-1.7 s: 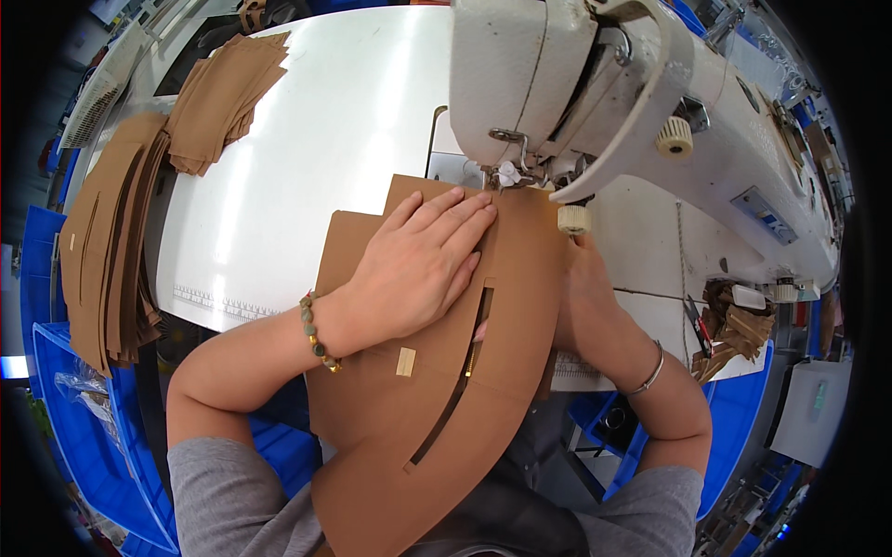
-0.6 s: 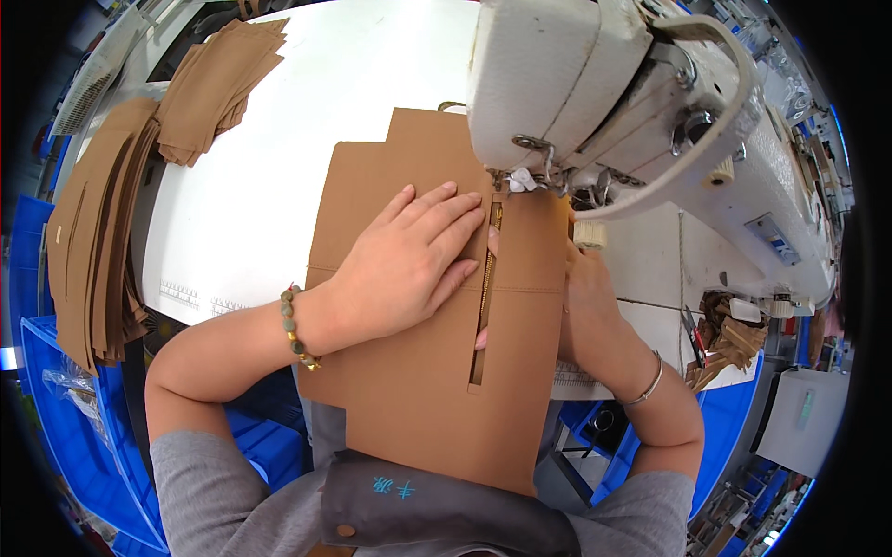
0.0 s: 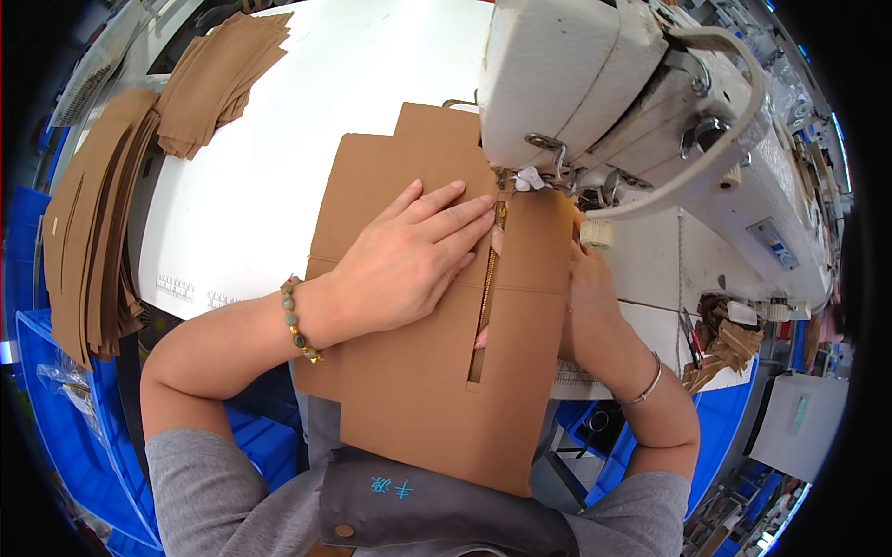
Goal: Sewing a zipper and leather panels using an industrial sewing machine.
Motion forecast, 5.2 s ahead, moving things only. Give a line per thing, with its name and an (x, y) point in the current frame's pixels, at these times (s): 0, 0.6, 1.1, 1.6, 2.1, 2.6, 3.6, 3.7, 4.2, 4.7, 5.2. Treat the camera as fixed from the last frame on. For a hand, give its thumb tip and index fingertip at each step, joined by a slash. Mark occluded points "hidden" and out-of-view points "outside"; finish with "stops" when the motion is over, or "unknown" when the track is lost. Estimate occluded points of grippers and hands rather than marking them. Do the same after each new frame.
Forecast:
left hand: (458, 257)/(488, 213) (454, 254)/(491, 215) (462, 243)/(488, 216) (474, 256)/(486, 218) (478, 268)/(490, 216) (481, 265)/(489, 212) (481, 266)/(488, 211) (481, 267)/(491, 212) (477, 271)/(491, 212) (476, 272)/(496, 227) (475, 276)/(491, 234)
right hand: (488, 319)/(499, 235) (505, 298)/(497, 239) (507, 297)/(499, 233) (579, 241)/(586, 222) (494, 288)/(504, 218) (495, 287)/(502, 218) (607, 187)/(603, 178) (606, 189)/(603, 178) (499, 261)/(502, 216) (500, 257)/(502, 216) (495, 275)/(499, 231)

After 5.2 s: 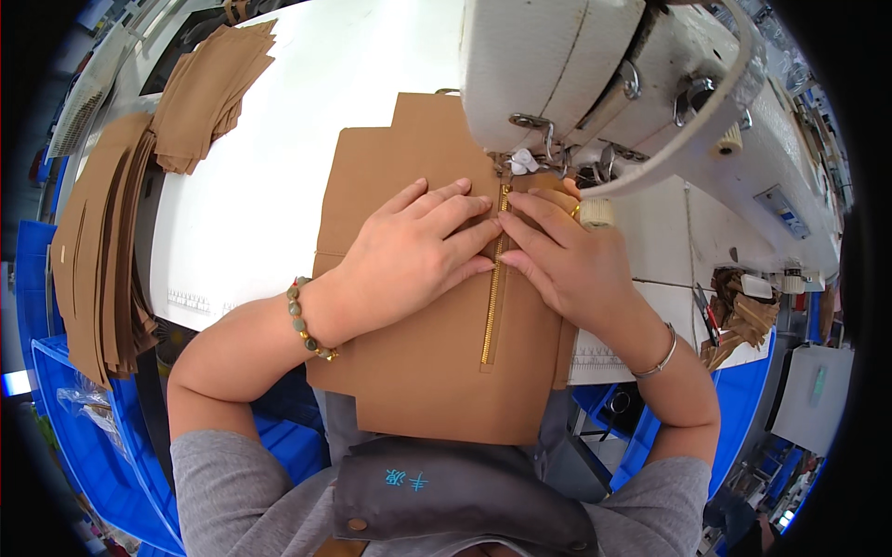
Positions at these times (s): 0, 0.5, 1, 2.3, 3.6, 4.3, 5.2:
brown leather panel with slot: (452, 290) (449, 292) (450, 283) (451, 265) (446, 250) stops
gold zipper with brown backing: (496, 274) (496, 275) (497, 263) (497, 248) (503, 229) (501, 236) (500, 242)
left hand: (481, 265)/(493, 221) (481, 281)/(490, 204) (484, 272)/(490, 195) (483, 257)/(487, 185) (454, 319)/(431, 340) (447, 389)/(479, 345) (460, 398)/(480, 346)
right hand: (502, 262)/(502, 217) (501, 275)/(506, 220) (500, 270)/(507, 209) (513, 230)/(526, 190) (498, 359)/(500, 347) (503, 388)/(498, 359) (541, 358)/(551, 342)

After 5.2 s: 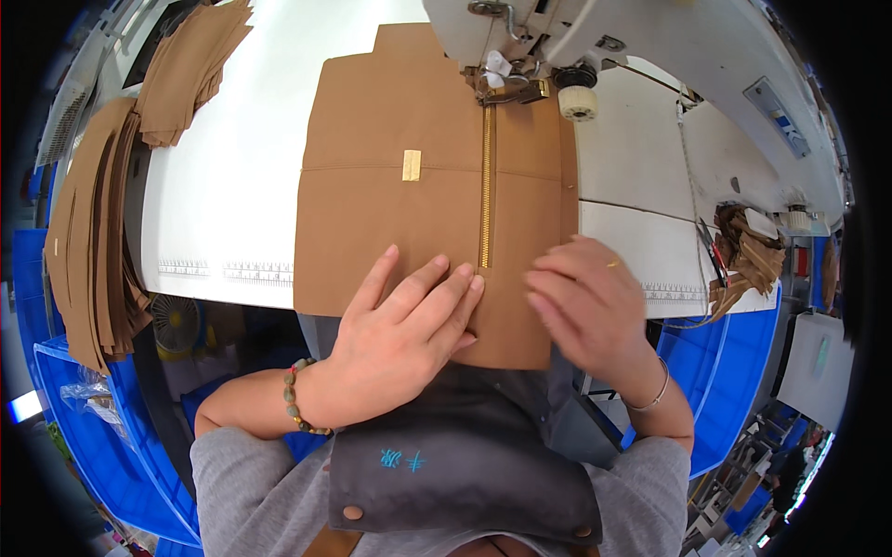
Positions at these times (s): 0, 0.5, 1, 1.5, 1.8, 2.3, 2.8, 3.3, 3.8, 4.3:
brown leather panel with slot: (439, 184) (443, 166) (440, 166) (438, 162) (438, 143) (448, 132) (446, 110) (428, 84) (432, 85) (414, 66)
gold zipper with brown backing: (488, 174) (487, 178) (487, 176) (488, 178) (490, 164) (491, 129) (488, 121) (486, 116) (488, 117) hidden
left hand: (458, 344)/(474, 283) (463, 283)/(473, 195) (466, 290)/(468, 192) (470, 290)/(479, 186) (469, 262)/(477, 161) (472, 203)/(476, 111) (468, 208)/(476, 155) (471, 177)/(474, 123) (474, 218)/(476, 142) (480, 190)/(475, 122)
right hand: (541, 293)/(550, 275) (493, 319)/(489, 284) (490, 254)/(485, 180) (494, 271)/(498, 187) (498, 257)/(502, 172) (497, 219)/(499, 147) (501, 232)/(501, 178) (500, 190)/(506, 148) (499, 203)/(499, 153) (509, 171)/(511, 121)

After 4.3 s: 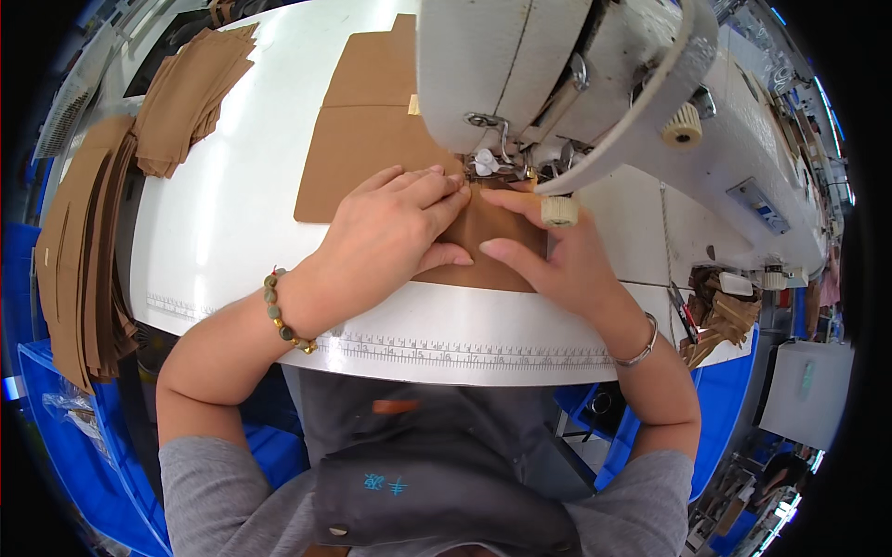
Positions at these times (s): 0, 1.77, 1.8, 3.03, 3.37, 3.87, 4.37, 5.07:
brown leather panel with slot: (407, 132) (411, 124) (411, 123) (525, 219) (542, 226) (550, 213) (553, 200) (558, 240)
gold zipper with brown backing: hidden hidden hidden (558, 197) (562, 198) (560, 197) (564, 186) (580, 239)
left hand: (461, 259)/(461, 191) (464, 242)/(471, 188) (463, 242)/(471, 188) (449, 210)/(438, 155) (449, 211)/(437, 165) (464, 252)/(480, 212) (487, 223)/(515, 185) (471, 254)/(516, 209)
right hand: (491, 243)/(496, 194) (487, 241)/(486, 197) (488, 240)/(485, 197) (699, 269)/(703, 269) (824, 256)/(826, 244) (817, 266)/(813, 260) (796, 300)/(798, 276) (578, 268)/(584, 236)

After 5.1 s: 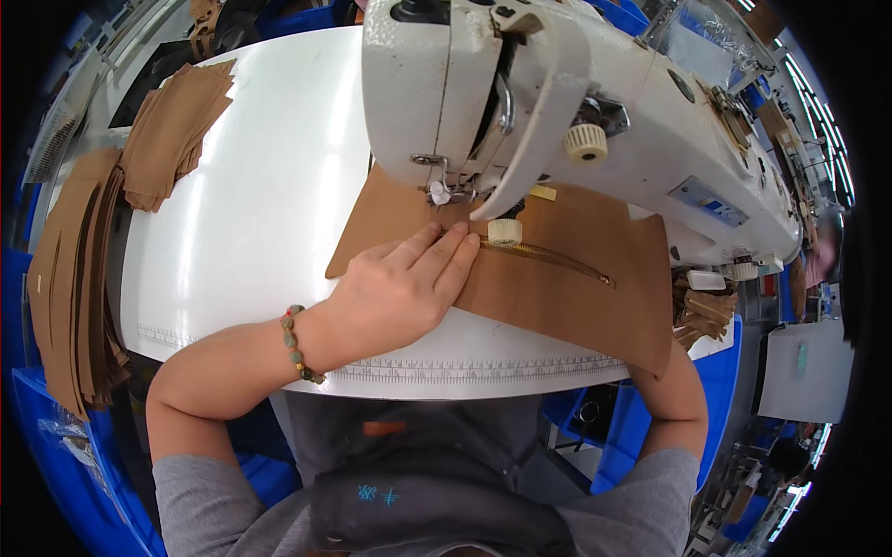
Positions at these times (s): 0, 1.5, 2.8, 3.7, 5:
brown leather panel with slot: (523, 258) (456, 228) (477, 207) (461, 206) (476, 217)
gold zipper with brown backing: (544, 255) (502, 216) (446, 220) (510, 231) (498, 218)
left hand: (439, 276)/(478, 232) (388, 336)/(400, 305) (428, 155)/(423, 141) (380, 116)/(371, 94) (434, 261)/(436, 220)
right hand: (546, 282)/(550, 251) (489, 269)/(467, 229) (479, 245)/(466, 222) (445, 302)/(452, 229) (824, 206)/(825, 211)

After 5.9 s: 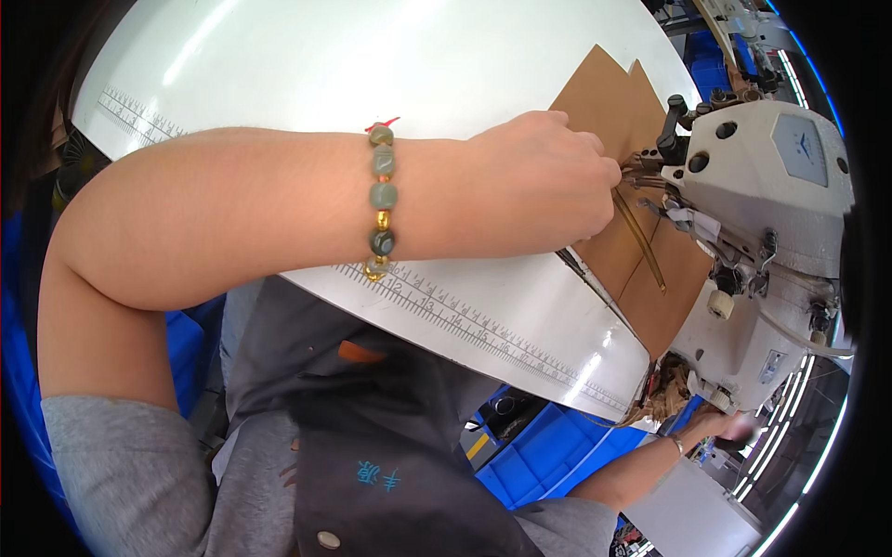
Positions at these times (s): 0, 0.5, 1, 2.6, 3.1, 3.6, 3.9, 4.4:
brown leather panel with slot: (627, 216) (627, 225) (613, 227) (642, 247) (629, 234) (630, 234) stops
gold zipper with brown backing: (641, 240) (643, 240) (654, 260) (656, 253) (655, 246) (655, 244) stops
left hand: (567, 230)/(575, 197) (556, 224)/(588, 192) (547, 215)/(584, 189) (556, 201)/(571, 178) (560, 206)/(582, 177) unknown
right hand: (743, 410)/(737, 399) (698, 371)/(702, 358) (570, 245)/(599, 224) (564, 232)/(598, 201) unknown

